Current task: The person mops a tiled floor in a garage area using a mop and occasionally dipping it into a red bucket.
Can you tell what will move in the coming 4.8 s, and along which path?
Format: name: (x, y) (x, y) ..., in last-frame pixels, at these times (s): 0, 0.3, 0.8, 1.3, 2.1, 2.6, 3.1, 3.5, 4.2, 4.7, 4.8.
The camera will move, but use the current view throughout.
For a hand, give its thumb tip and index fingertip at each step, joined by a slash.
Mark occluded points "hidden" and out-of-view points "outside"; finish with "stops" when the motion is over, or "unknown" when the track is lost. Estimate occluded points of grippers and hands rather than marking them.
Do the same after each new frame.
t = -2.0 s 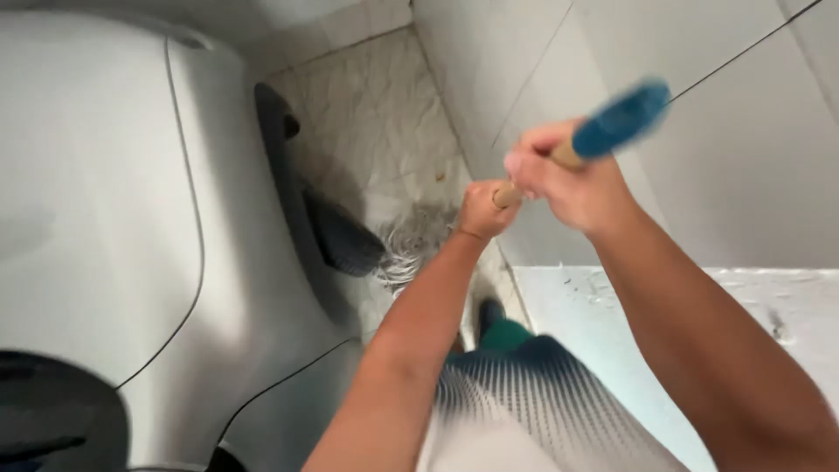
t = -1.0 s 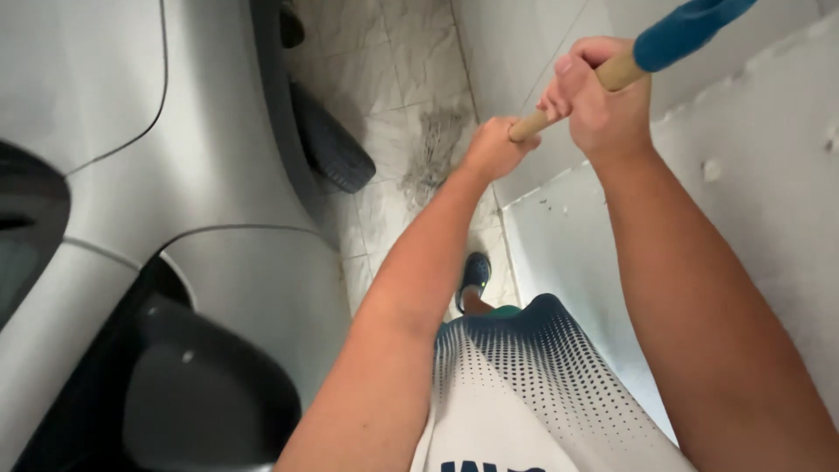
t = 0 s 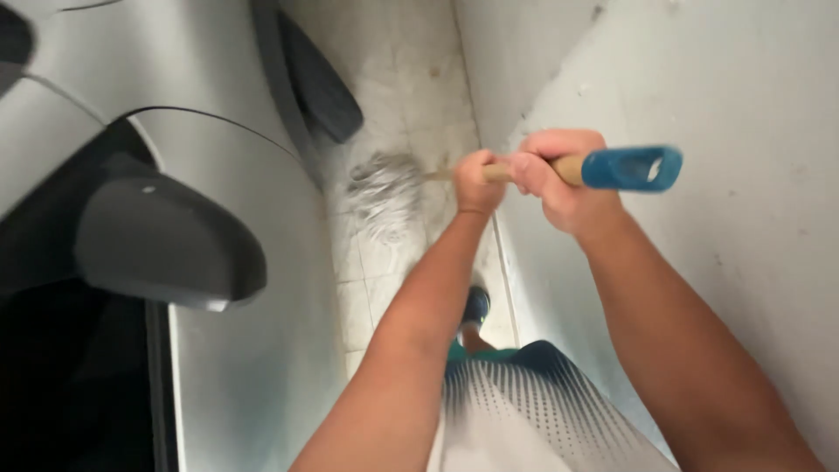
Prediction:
string mop with wooden handle and blue tip: (490, 172) (544, 179) (466, 290) (453, 272) (553, 355) (451, 385) (483, 381) outside outside outside outside
left hand: (504, 153)/(493, 160) (565, 183)/(551, 182) (476, 287)/(473, 282) (472, 250)/(466, 241) (563, 335)/(561, 327) (455, 350)/(449, 348) (491, 328)/(479, 333) outside/(602, 470) outside outside outside
right hand: (520, 158)/(526, 183) (601, 133)/(600, 155) (499, 233)/(501, 243) (443, 331)/(451, 336) (643, 352)/(648, 381) (500, 397)/(505, 408) outside outside outside outside outside

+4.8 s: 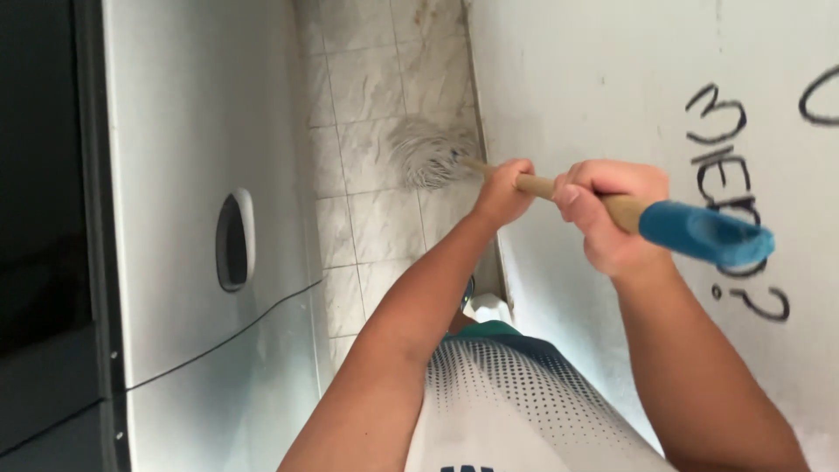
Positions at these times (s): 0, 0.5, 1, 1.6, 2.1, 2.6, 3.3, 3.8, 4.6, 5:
string mop with wooden handle and blue tip: (527, 184) (480, 301) (445, 355) (581, 376) (533, 440) outside outside outside outside outside
left hand: (541, 183)/(528, 182) (500, 289)/(491, 286) (455, 328)/(448, 323) (583, 343)/(571, 335) (542, 395)/(534, 393) outside/(459, 468) outside (592, 441)/(576, 440) outside outside
right hand: (569, 185)/(579, 214) (559, 275)/(572, 303) (520, 402)/(516, 400) outside outside outside outside outside outside outside

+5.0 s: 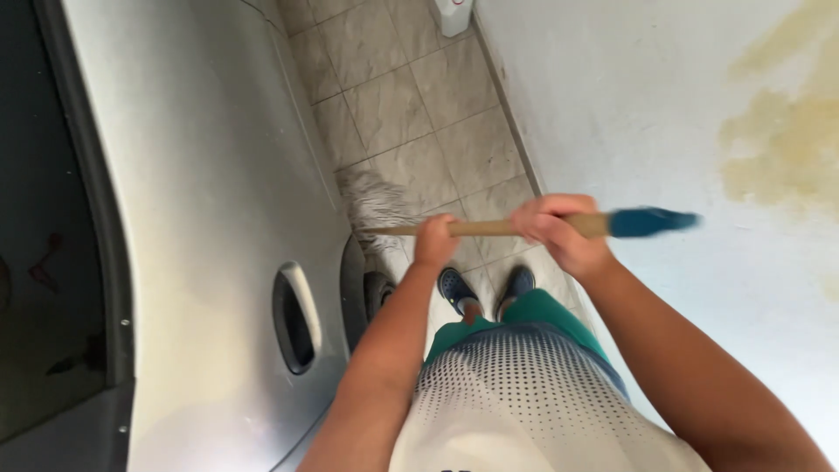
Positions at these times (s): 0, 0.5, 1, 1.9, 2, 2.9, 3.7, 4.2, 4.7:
string mop with wooden handle and blue tip: (459, 228) (599, 247) (657, 302) (561, 343) (579, 314) outside outside (635, 400) outside
left hand: (459, 229)/(457, 223) (590, 229)/(581, 231) (651, 281)/(638, 279) (556, 276)/(550, 270) (553, 256)/(554, 243) (695, 459)/(687, 446) outside (561, 428)/(557, 409) (537, 468)/(530, 429)
right hand: (542, 219)/(546, 237) (744, 317)/(765, 331) (824, 332)/(821, 363) outside (627, 442)/(643, 445) outside outside (658, 415)/(659, 430) outside

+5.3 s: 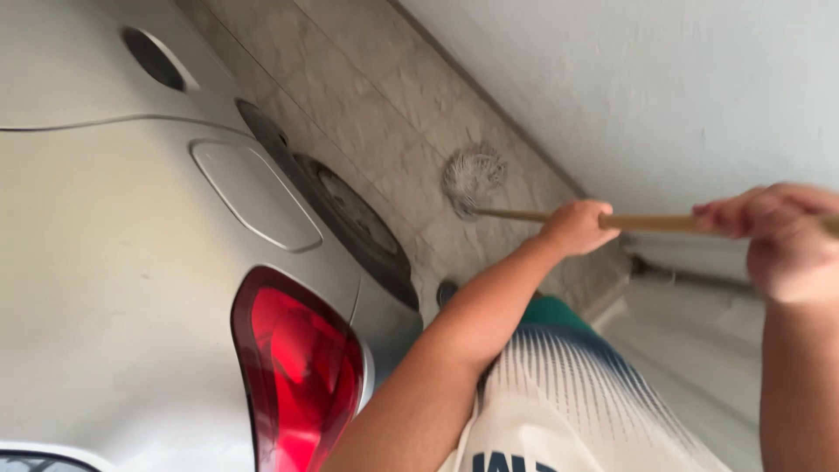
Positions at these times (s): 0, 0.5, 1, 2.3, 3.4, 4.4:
string mop with wooden handle and blue tip: (608, 222) (544, 211) (687, 199) (554, 321) (593, 427) outside
left hand: (616, 225)/(606, 218) (536, 217)/(528, 216) (639, 203)/(628, 200) (524, 304)/(516, 298) (563, 391)/(560, 382) (602, 466)/(598, 455)
right hand: (759, 210)/(733, 238) (729, 168)/(722, 175) outside (725, 408)/(714, 425) outside outside

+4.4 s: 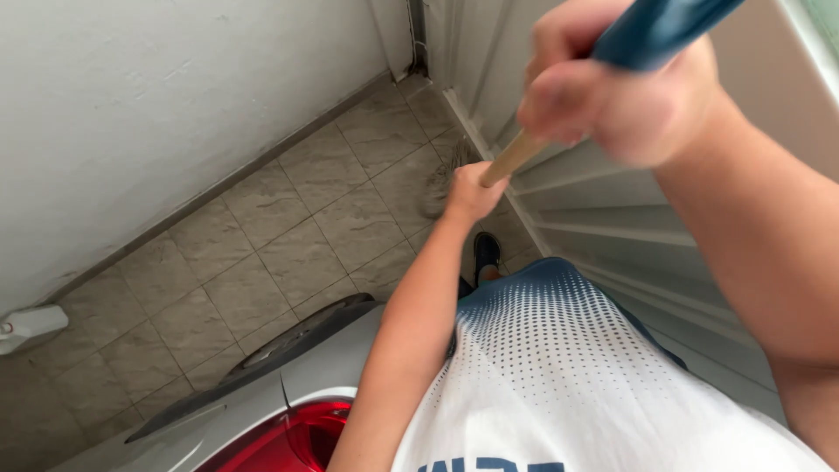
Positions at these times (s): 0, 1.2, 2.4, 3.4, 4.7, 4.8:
string mop with wooden handle and blue tip: (490, 176) (432, 136) (517, 277) outside outside outside
left hand: (507, 176)/(501, 176) (468, 129)/(454, 138) (528, 225)/(526, 221) (621, 408)/(612, 417) outside outside
right hand: (530, 111)/(564, 128) (431, 120)/(450, 116) (569, 399)/(584, 389) outside outside outside

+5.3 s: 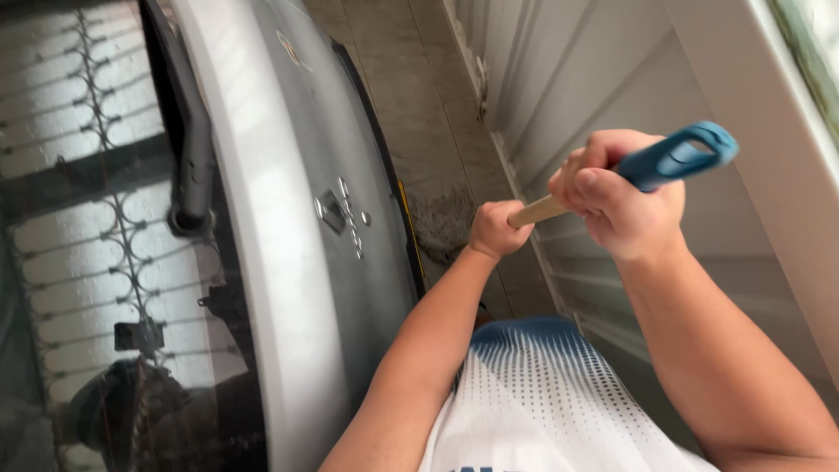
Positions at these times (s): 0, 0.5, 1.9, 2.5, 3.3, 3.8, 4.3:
string mop with wooden handle and blue tip: (518, 219) (513, 266) outside outside outside outside outside
left hand: (530, 215)/(520, 219) (516, 245)/(499, 243) outside outside outside outside (603, 464)/(588, 442)
right hand: (582, 181)/(605, 194) (561, 331)/(565, 335) outside outside outside outside outside

